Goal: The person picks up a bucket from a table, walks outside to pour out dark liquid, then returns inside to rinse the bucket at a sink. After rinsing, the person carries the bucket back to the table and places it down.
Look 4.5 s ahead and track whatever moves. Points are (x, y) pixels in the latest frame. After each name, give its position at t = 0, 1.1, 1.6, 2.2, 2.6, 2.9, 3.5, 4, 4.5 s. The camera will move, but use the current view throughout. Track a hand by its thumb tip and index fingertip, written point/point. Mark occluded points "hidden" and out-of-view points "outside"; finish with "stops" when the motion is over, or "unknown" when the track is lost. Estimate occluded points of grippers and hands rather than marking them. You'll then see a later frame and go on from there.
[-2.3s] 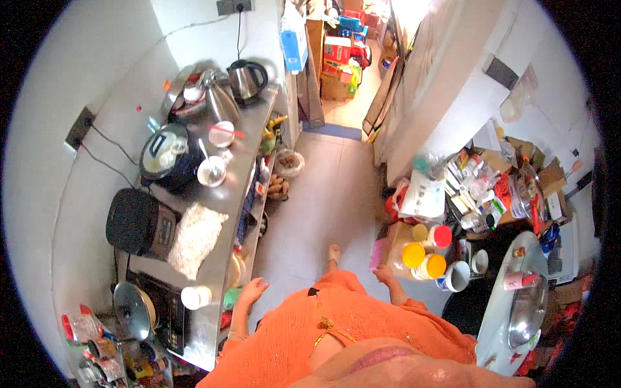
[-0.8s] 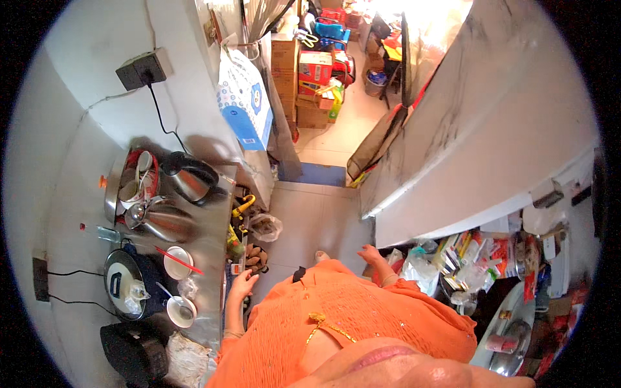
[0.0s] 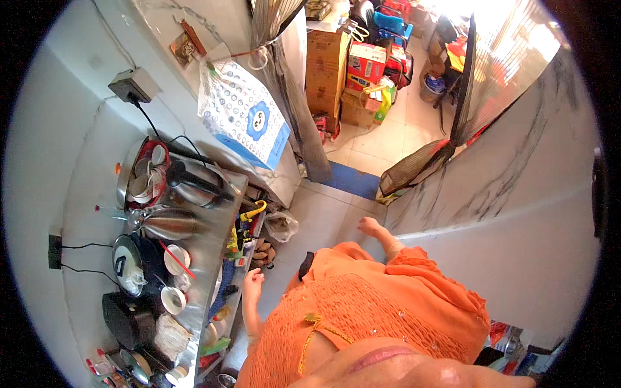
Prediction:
left hand: (262, 275)/(260, 269) (277, 329)/(267, 328) (274, 376)/(268, 375) outside outside outside outside outside outside
right hand: (358, 229)/(358, 224) (312, 239)/(312, 235) (298, 276)/(297, 275) (248, 336)/(247, 330) (236, 365)/(233, 361) outside/(234, 387) outside outside outside

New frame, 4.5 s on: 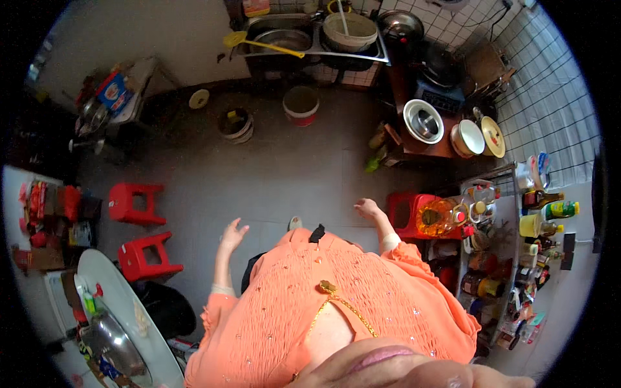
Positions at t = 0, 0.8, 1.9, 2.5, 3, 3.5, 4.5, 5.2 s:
cream plastic bucket: (349, 32) (349, 32) (349, 32) (349, 32) (349, 32) (349, 32) (355, 51) (349, 21)
left hand: (249, 226)/(241, 218) (290, 95)/(289, 99) (298, 41)/(299, 43) (311, 27)/(306, 27) stops
right hand: (357, 206)/(360, 201) (375, 133)/(376, 136) (348, 40)/(351, 43) (350, 46)/(351, 50) (355, 42)/(352, 46) (349, 42)/(349, 47) (362, 63)/(363, 62) (369, 46)/(372, 44)

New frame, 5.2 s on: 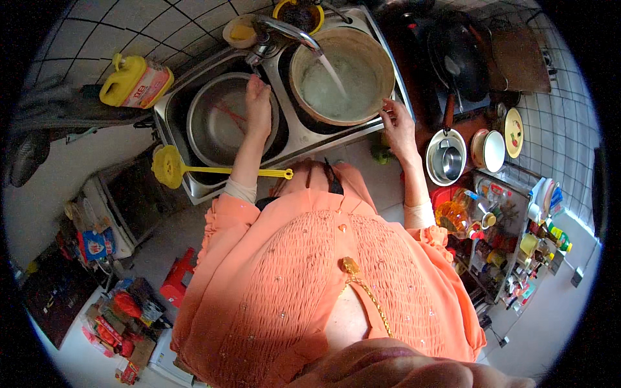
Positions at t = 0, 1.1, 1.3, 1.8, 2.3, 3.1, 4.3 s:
cream plastic bucket: (342, 76) (342, 76) (341, 76) (341, 76) (352, 84) (407, 116) (419, 327)
left hand: (267, 86)/(254, 75) (266, 84)/(253, 74) (266, 83)/(254, 73) (291, 86)/(277, 75) (311, 87)/(305, 67) (337, 64)/(340, 50) (437, 313)/(436, 309)
right hand: (384, 112)/(386, 100) (377, 112)/(379, 103) (376, 112)/(384, 100) (383, 89)/(390, 86) (390, 105)/(388, 99) (430, 156)/(429, 144) (402, 335)/(398, 333)

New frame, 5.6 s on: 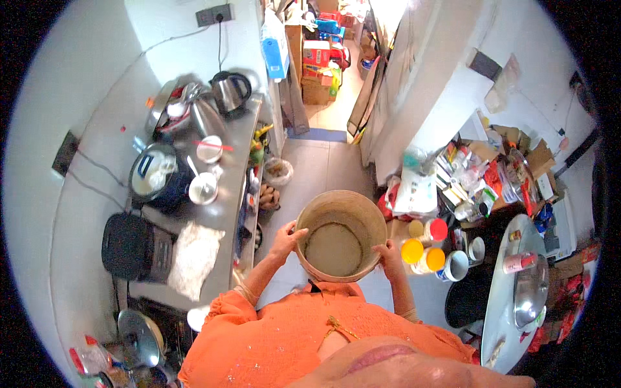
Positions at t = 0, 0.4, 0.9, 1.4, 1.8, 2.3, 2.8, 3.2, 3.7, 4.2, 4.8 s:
cream plastic bucket: (341, 237) (337, 152) (338, 90) (331, 62) (331, 51) (341, 48) (358, 43) (374, 49) (397, 53) (423, 61) (445, 69)
left hand: (305, 228)/(306, 224) (305, 148)/(304, 148) (314, 84)/(313, 88) (311, 59)/(311, 65) (312, 49)/(312, 54) (323, 45)/(324, 48) (344, 39)/(345, 41) (365, 44)/(366, 46) (391, 47)/(391, 49) (419, 53)/(419, 57) (439, 61)/(437, 63)
right hand: (375, 246)/(377, 243) (367, 153)/(368, 156) (362, 92)/(363, 96) (351, 62)/(351, 65) (347, 49)/(349, 54) (356, 46)/(358, 51) (371, 44)/(372, 47) (381, 53)/(383, 57) (403, 56)/(403, 61) (430, 66)/(430, 69) (454, 76)/(453, 78)

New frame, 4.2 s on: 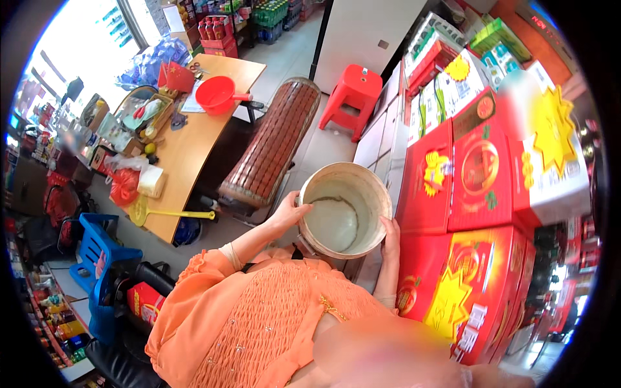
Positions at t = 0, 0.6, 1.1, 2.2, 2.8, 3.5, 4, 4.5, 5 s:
cream plastic bucket: (344, 210) (353, 118) (351, 72) (280, 22) (231, 17) (180, 21) (145, 29) (127, 31) (108, 41)
left hand: (312, 205)/(304, 195) (330, 118)/(319, 118) (329, 75)/(321, 76) (267, 30)/(261, 33) (225, 23)/(218, 29) (171, 29)/(167, 34) (138, 37)/(136, 43) (119, 40)/(118, 44) (102, 47)/(101, 51)
right hand: (383, 217)/(380, 215) (386, 118)/(383, 121) (377, 70)/(373, 72) (297, 15)/(297, 17) (241, 8)/(241, 10) (189, 12)/(190, 13) (153, 20)/(155, 20) (136, 22)/(137, 22) (115, 32)/(116, 32)

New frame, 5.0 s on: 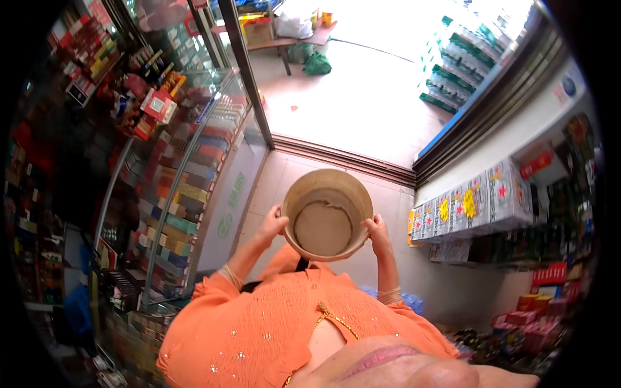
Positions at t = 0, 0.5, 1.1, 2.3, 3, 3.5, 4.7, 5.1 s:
cream plastic bucket: (327, 214) (340, 111) (323, 41) (283, 18) (273, 28) stops
left hand: (287, 219)/(288, 207) (312, 119)/(312, 116) (302, 51)/(300, 53) (273, 27)/(272, 27) (264, 36)/(262, 37) (264, 34)/(259, 35) (290, 42)/(289, 53) (331, 61)/(331, 72)
right hand: (366, 222)/(367, 221) (376, 127)/(376, 127) (346, 45)/(347, 49) (300, 20)/(301, 23) (288, 30)/(290, 32) (286, 31)/(289, 34) (282, 42)/(281, 44) (294, 57)/(292, 60)

